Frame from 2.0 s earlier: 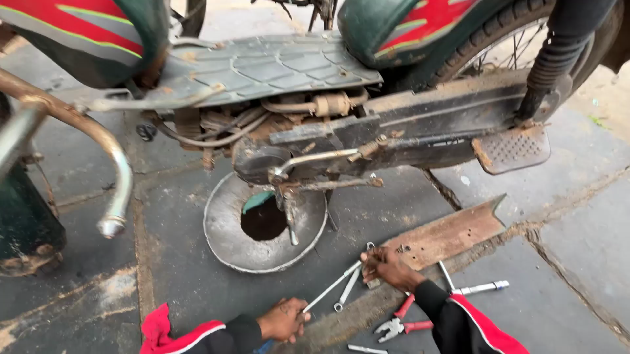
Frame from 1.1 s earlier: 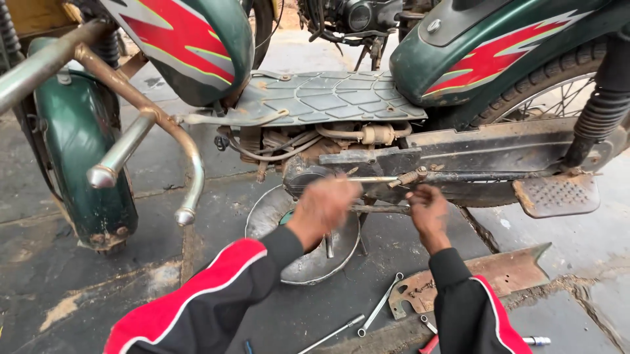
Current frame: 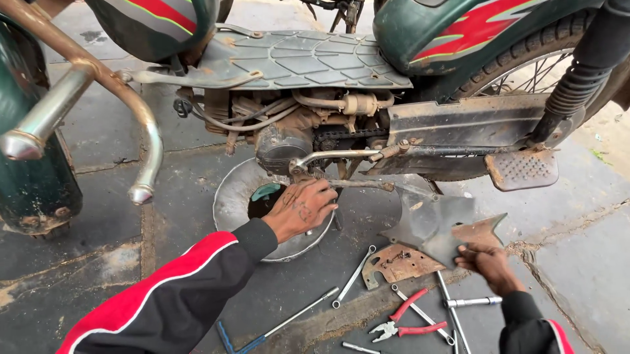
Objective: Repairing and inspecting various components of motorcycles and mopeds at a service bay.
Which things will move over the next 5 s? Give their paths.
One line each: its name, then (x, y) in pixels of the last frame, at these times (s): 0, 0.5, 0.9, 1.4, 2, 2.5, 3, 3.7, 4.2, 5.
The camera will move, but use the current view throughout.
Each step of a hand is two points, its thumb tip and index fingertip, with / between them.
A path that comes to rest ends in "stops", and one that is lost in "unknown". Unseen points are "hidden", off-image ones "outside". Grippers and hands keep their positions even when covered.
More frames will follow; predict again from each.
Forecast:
dark gray sprocket cover: (433, 224) (407, 212) (383, 208) (393, 191) (375, 191) stops
left hand: (334, 208)/(331, 198) (341, 212)/(336, 206) (343, 212)/(339, 207) (347, 210)/(344, 207) (339, 207)/(335, 204) (330, 212)/(323, 206) (311, 267)/(320, 257) (295, 144)/(296, 141) (293, 131)/(296, 122) (292, 133)/(292, 122)
right hand: (465, 248)/(461, 245) (446, 231)/(439, 231) (402, 225)/(398, 226) (410, 219)/(408, 226) (414, 220)/(419, 223) (398, 255)/(401, 246) (386, 266)/(386, 255) (378, 259)/(373, 253) (310, 149)/(311, 143) (289, 153)/(299, 132)

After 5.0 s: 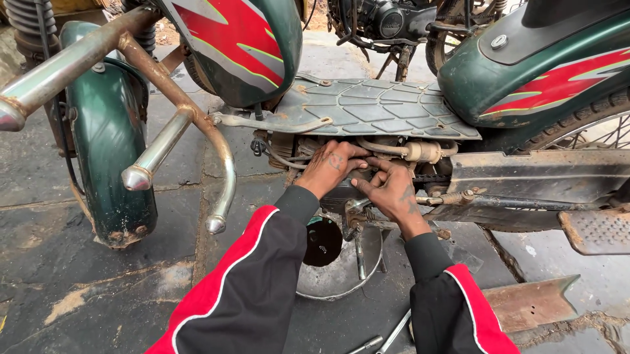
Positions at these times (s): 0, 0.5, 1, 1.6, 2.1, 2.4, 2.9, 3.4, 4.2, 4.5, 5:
red-handled pliers: hidden hidden outside (427, 240) (404, 173) (397, 174) (402, 163) (375, 194) (380, 171) (387, 118) (378, 117)
left hand: (364, 162)/(365, 151) (367, 164)/(367, 152) (363, 151)/(362, 138) (354, 154)/(353, 139) (354, 156)/(351, 140) (359, 162)/(357, 142) (363, 169)/(357, 142) (363, 174)/(349, 177) (372, 162)/(372, 174) (377, 108)/(358, 127) (387, 108)/(382, 108)
right hand: (357, 182)/(370, 161) (373, 194)/(377, 177) outside/(449, 351) (435, 288)/(414, 249) (423, 208)/(413, 167) (417, 204)/(404, 166) (430, 183)/(402, 155) (387, 206)/(367, 205) (382, 151)/(383, 121) (392, 93)/(390, 90) (385, 126)/(389, 102)

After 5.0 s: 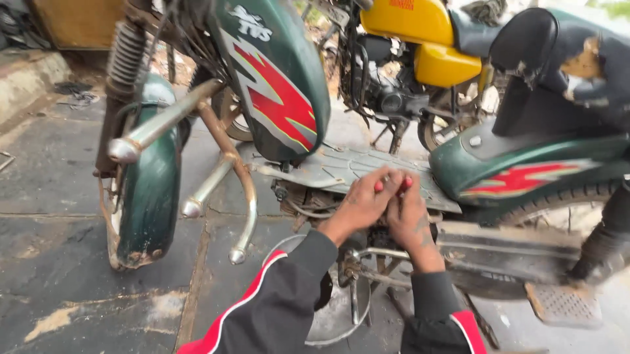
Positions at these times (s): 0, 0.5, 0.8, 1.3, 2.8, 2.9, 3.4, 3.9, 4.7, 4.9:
red-handled pliers: (393, 187) (389, 188) (390, 188) (395, 189) (406, 193) (408, 196) (421, 209) hidden hidden hidden
left hand: (399, 176)/(395, 175) (396, 175)/(408, 168) (393, 177)/(409, 172) (405, 195)/(415, 175) (436, 208)/(421, 185) (444, 216)/(431, 189) (411, 201)/(396, 194) (367, 208)/(356, 204) (361, 213)/(361, 206) (364, 216)/(365, 205)
right hand: (395, 190)/(401, 171) (392, 185)/(403, 171) (390, 188)/(395, 172) (388, 191)/(392, 175) (379, 220)/(393, 191) (378, 221)/(389, 198) (416, 205)/(409, 193) outside (366, 222)/(370, 216) (368, 220)/(370, 216)

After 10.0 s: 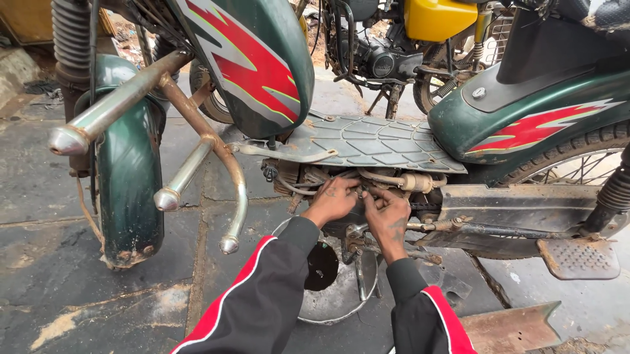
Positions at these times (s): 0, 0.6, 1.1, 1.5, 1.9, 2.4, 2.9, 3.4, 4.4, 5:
left hand: (355, 194)/(356, 181) (352, 191)/(356, 187) (355, 190)/(354, 178) (351, 188)/(354, 182) (351, 188)/(355, 176) (350, 190)/(352, 181) (355, 194)/(356, 178) (355, 195)/(356, 182) (363, 195)/(359, 176) (378, 214)/(374, 192)
right hand: (366, 193)/(372, 189) (359, 196)/(372, 186) (360, 195)/(368, 191) (360, 194)/(372, 188) (358, 195)/(367, 185) (356, 195)/(366, 187) (361, 195)/(366, 184) (367, 196)/(369, 184) (363, 250)/(367, 246) unknown

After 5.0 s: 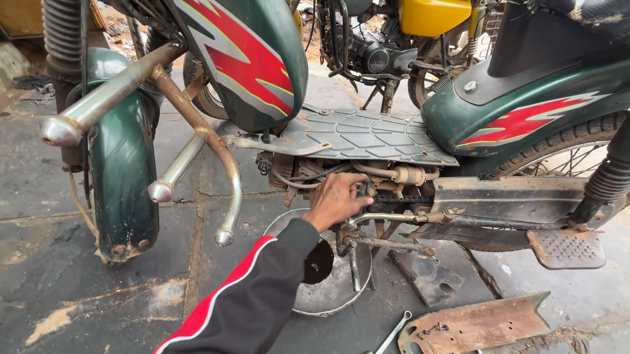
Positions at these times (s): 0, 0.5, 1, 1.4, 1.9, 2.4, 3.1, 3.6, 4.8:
oil filler cap with dipstick: (362, 189) (378, 203) (403, 213) (402, 221) (406, 225) (401, 217) (412, 207) (404, 214) (410, 218)
red cloth rag: hidden (322, 327) (433, 221) (413, 262) (405, 257) (417, 250) (397, 244) (413, 255) (417, 276)
left hand: (370, 204)/(366, 182) (381, 221)/(382, 198) (407, 225)/(418, 206) (401, 230)/(406, 211) (400, 236)/(409, 218) (397, 226)/(395, 213) (404, 215)/(410, 203) (389, 210)/(394, 198) (407, 227)/(401, 216)

